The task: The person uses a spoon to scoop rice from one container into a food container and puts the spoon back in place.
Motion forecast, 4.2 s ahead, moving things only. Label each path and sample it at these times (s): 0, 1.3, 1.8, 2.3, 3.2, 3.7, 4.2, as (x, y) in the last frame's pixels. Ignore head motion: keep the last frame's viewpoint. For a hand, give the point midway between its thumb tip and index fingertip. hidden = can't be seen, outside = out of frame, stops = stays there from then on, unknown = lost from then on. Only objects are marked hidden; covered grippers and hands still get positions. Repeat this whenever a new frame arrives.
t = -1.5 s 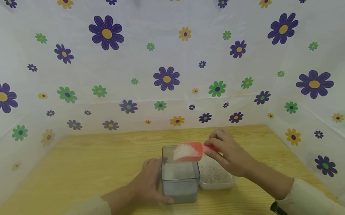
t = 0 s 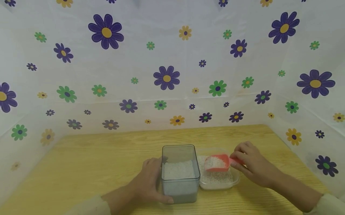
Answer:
red plastic scoop: (221, 163) (227, 169) (234, 165) (224, 138) (188, 164) (189, 174) (188, 172)
right hand: (221, 159) (224, 162) (230, 156) (221, 135) (186, 149) (186, 159) (185, 162)

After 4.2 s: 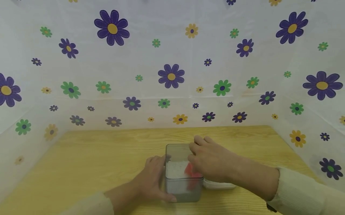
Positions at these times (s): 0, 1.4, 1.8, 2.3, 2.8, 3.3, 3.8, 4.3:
red plastic scoop: (192, 171) (182, 168) (184, 166) (186, 164) (193, 154) (208, 143) (228, 142) (242, 149)
right hand: (189, 161) (183, 161) (186, 159) (190, 157) (198, 149) (213, 140) (231, 139) (243, 145)

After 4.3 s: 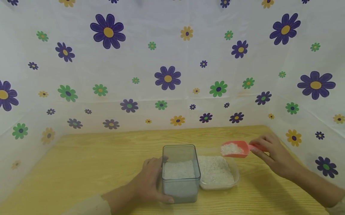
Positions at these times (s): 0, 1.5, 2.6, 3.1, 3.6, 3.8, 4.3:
red plastic scoop: (239, 149) (247, 160) (208, 143) (184, 159) (180, 168) (181, 168) (177, 167)
right hand: (239, 146) (246, 154) (212, 138) (187, 151) (179, 156) stops

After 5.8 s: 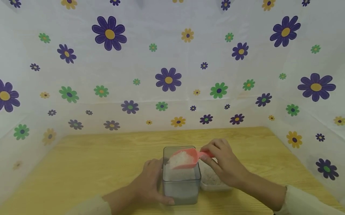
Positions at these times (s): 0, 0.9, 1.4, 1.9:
red plastic scoop: (188, 158) (224, 152) (227, 154) hidden
right hand: (194, 152) (225, 147) (226, 150) unknown

